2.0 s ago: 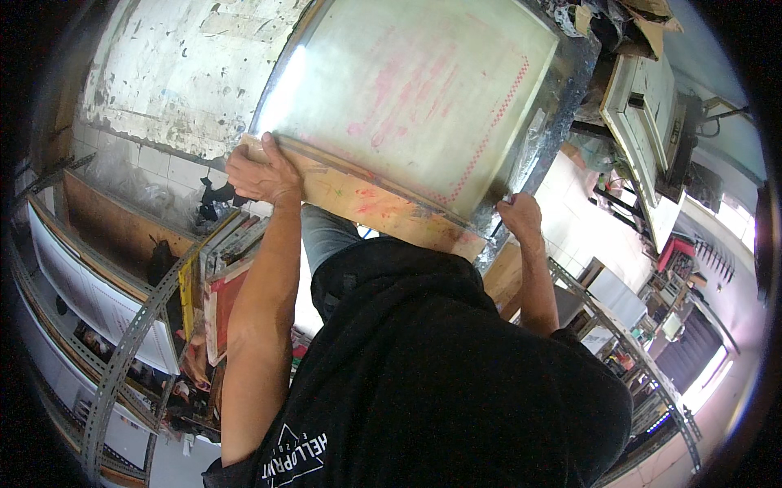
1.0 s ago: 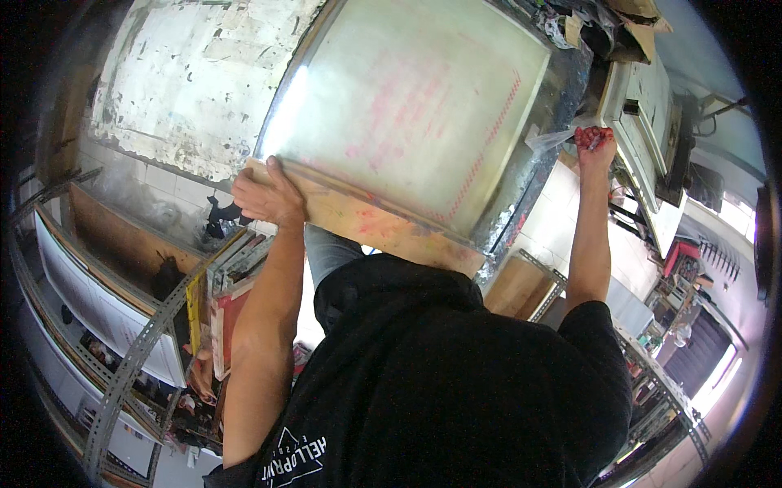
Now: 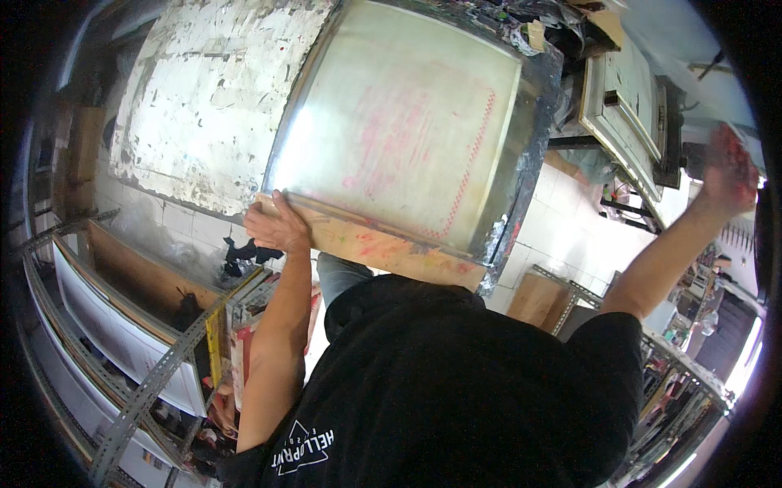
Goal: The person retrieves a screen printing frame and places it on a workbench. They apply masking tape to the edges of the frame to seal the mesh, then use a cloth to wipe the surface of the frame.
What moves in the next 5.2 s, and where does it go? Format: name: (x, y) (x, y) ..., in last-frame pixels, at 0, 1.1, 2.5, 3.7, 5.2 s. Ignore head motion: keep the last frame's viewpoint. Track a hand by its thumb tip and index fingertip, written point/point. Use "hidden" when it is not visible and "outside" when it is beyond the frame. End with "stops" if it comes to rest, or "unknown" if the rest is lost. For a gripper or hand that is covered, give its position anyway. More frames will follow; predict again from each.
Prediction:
clear adhesive tape: (721, 140) (320, 230) (308, 243) (344, 219) (256, 191)
left hand: (277, 189)/(257, 206) (297, 216)/(337, 219) (281, 220)/(301, 224) (355, 222)/(347, 232) (260, 178)/(257, 194)

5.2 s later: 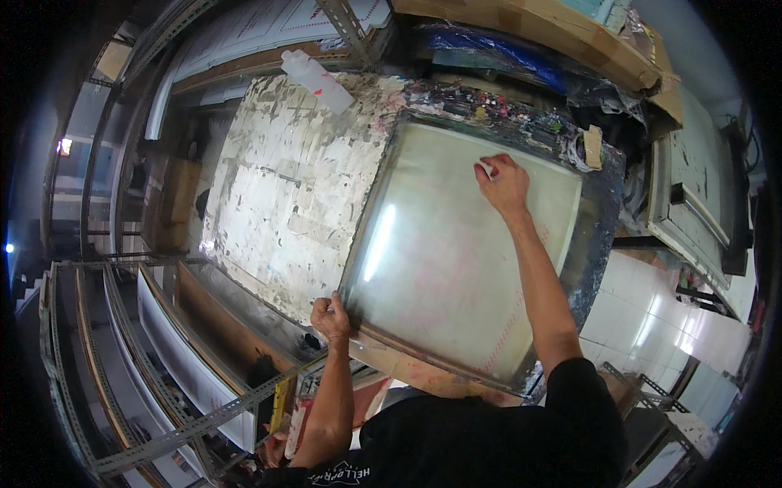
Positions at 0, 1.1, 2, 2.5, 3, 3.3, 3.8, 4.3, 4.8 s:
clear adhesive tape: (330, 306) (339, 304) (340, 304) (340, 304) (339, 303) (339, 302) (339, 302) (331, 298) (347, 302)
clear adhesive tape strip: hidden (469, 124) (479, 124) (512, 138) (560, 169) (581, 189) (592, 208) (664, 300) (350, 300)
left hand: (334, 296)/(331, 308) (346, 289)/(338, 306) (346, 288)/(340, 306) (346, 288)/(340, 306) (345, 288)/(338, 303) (345, 287)/(339, 304) (345, 285)/(340, 303) (337, 283)/(335, 298) (321, 284)/(358, 288)
right hand: (478, 168)/(483, 163) (462, 131)/(471, 129) (472, 128)/(480, 128) (500, 134)/(505, 138) (553, 160)/(552, 167) (580, 188)/(579, 195) (604, 216)/(599, 222) (671, 312)/(672, 304) (362, 344)/(365, 333)

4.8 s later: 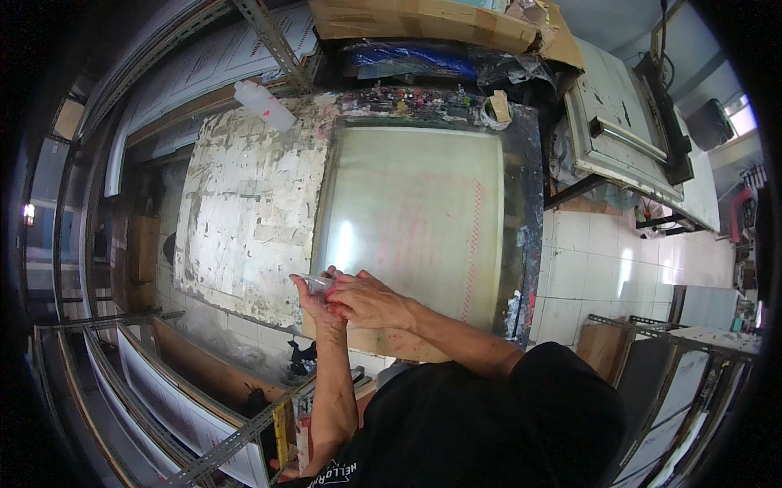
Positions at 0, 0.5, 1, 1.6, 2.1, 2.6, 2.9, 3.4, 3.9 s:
clear adhesive tape: (318, 288) (274, 307) (298, 313) (303, 312) stops
left hand: (292, 274)/(325, 273) (277, 293)/(283, 303) (298, 297)/(300, 316) (302, 294)/(302, 312) stops
right hand: (339, 316)/(339, 307) (406, 251)/(408, 242) (431, 155)/(432, 150) (424, 149)/(425, 145) (397, 156)/(391, 146) (411, 166)/(406, 151) (419, 165)/(419, 153) (408, 146)/(424, 141) (405, 146)/(408, 141)

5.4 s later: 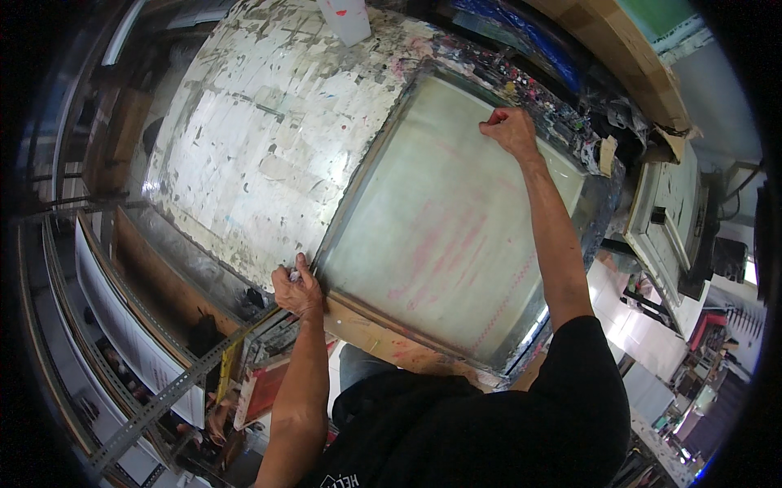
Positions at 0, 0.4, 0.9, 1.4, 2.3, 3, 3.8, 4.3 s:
right hand: (483, 128)/(492, 128) (483, 127)/(497, 129) (482, 126)/(494, 127) (483, 124)/(495, 125) (476, 123)/(495, 122) (476, 120)/(483, 117) (478, 121)/(485, 119) (478, 116)/(483, 111)

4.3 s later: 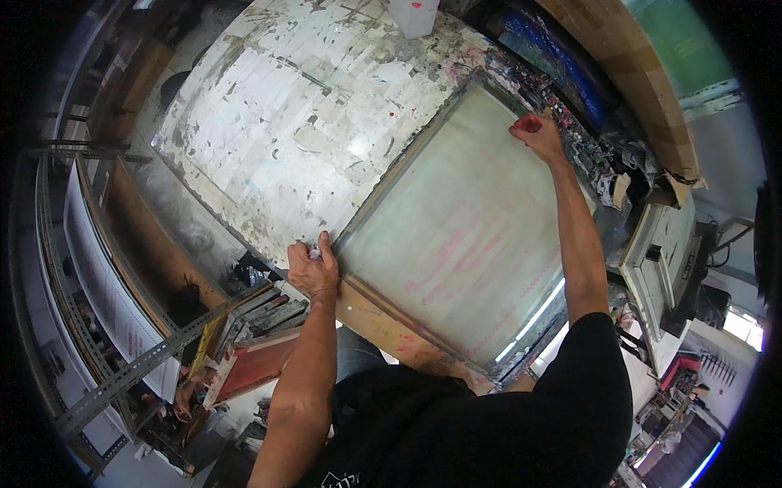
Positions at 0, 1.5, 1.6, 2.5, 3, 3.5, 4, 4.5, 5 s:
clear adhesive tape: (314, 251) (313, 252) (312, 252) (298, 246) (295, 242) (297, 244) stops
left hand: (325, 233)/(312, 252) (322, 233)/(310, 253) (321, 234)/(309, 254) (314, 227)/(297, 247) (312, 224)/(288, 238) (311, 226)/(293, 243) (313, 227)/(297, 246) stops
right hand: (511, 132)/(515, 128) (457, 104)/(463, 94) (456, 100)/(461, 96) (564, 206)/(583, 199) (552, 202)/(575, 200) (566, 198)/(578, 199) (569, 199)/(577, 199) (574, 210)/(586, 207) (576, 207)/(583, 204)

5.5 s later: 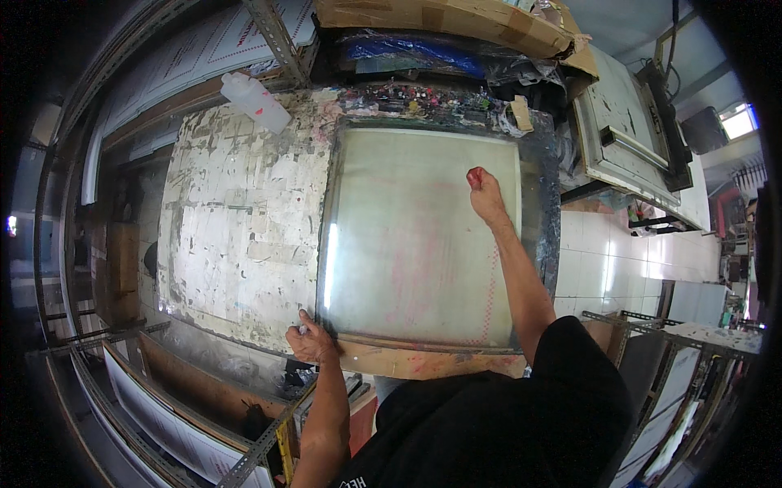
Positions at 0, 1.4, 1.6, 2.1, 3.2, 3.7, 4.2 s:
clear adhesive tape: (302, 329) (338, 406) (330, 410) (319, 447) (268, 423) (299, 217) (247, 140)
left hand: (303, 310)/(302, 331) (319, 378)/(323, 363) (304, 397)/(324, 382) (327, 451)/(326, 435) (244, 437)/(271, 429) (201, 329)/(210, 324) (224, 289)/(203, 303)
right hand: (472, 181)/(469, 178) (356, 426)/(376, 419) (344, 404)/(361, 395) (319, 442)/(316, 436) (264, 425)/(250, 416) (282, 215)/(283, 211) (251, 153)/(242, 146)

